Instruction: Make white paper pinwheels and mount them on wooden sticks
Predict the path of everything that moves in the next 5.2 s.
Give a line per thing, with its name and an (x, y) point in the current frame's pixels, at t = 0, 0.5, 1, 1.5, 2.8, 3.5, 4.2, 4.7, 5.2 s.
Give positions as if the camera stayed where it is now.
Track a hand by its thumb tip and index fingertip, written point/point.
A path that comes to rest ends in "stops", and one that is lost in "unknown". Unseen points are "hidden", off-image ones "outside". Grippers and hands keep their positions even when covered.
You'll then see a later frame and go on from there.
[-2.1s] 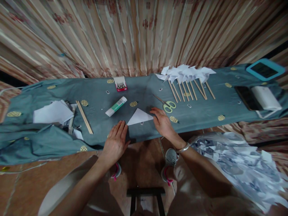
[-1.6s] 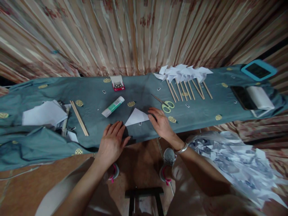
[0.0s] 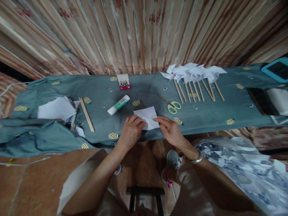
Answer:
white paper square: (148, 118) (149, 121) (148, 125) (146, 122) (146, 119) (146, 119) (146, 118) (146, 120) (146, 121)
left hand: (143, 125)/(146, 124) (142, 130)/(146, 127) (141, 133)/(143, 131) (140, 130)/(141, 129) (148, 139)/(151, 126) (148, 139)/(150, 126) (148, 139)/(150, 125) (146, 140)/(149, 126) (137, 142)/(140, 129)
right hand: (162, 125)/(151, 121) (161, 125)/(153, 121) (157, 129)/(153, 128) (155, 124)/(153, 126) (152, 117)/(153, 121) (152, 117)/(153, 121) (150, 121)/(151, 116) (157, 120)/(156, 116) (161, 119)/(157, 116)

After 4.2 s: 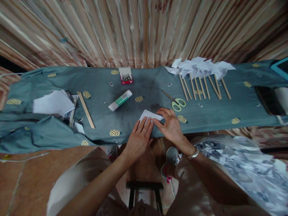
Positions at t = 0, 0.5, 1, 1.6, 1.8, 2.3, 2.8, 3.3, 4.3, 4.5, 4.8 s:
white paper square: (149, 115) (149, 117) (149, 118) (148, 118) (148, 119) (138, 109) (136, 113) (142, 111) (141, 106) stops
green-handled scissors: (174, 102) (174, 102) (174, 102) (174, 102) (174, 102) (174, 102) (174, 102) (173, 101) (166, 107) (167, 108) (164, 111)
left hand: (150, 137)/(153, 123) (149, 138)/(151, 123) (140, 140)/(142, 126) (132, 143)/(135, 129) (132, 145)/(134, 131) (131, 123)/(133, 118) (131, 115)/(136, 113) (135, 111)/(138, 110) (137, 105)/(137, 106) stops
right hand: (154, 118)/(154, 114) (160, 117)/(159, 113) (164, 117)/(161, 113) (161, 118)/(158, 114) (157, 119)/(156, 118) (151, 117)/(150, 116) (152, 121)/(148, 121) (179, 104)/(174, 100) (169, 114)/(169, 108) (167, 112)/(166, 107) (163, 112)/(162, 110)

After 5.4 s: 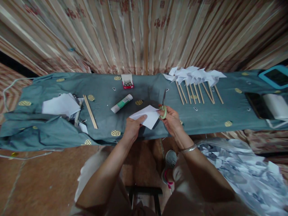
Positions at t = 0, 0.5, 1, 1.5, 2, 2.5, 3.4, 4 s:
white paper square: (147, 116) (135, 104) (137, 104) stops
green-handled scissors: (163, 109) (158, 121) (152, 127) stops
left hand: (149, 115)/(146, 112) (133, 105)/(133, 104) (134, 106)/(134, 104) (132, 106)/(134, 104) (132, 107)/(134, 104) (132, 107)/(134, 104) (134, 107)/(135, 105) (135, 107)/(135, 105)
right hand: (156, 112)/(159, 107) (159, 122)/(152, 121) (153, 134)/(147, 131) (151, 135)/(147, 131) stops

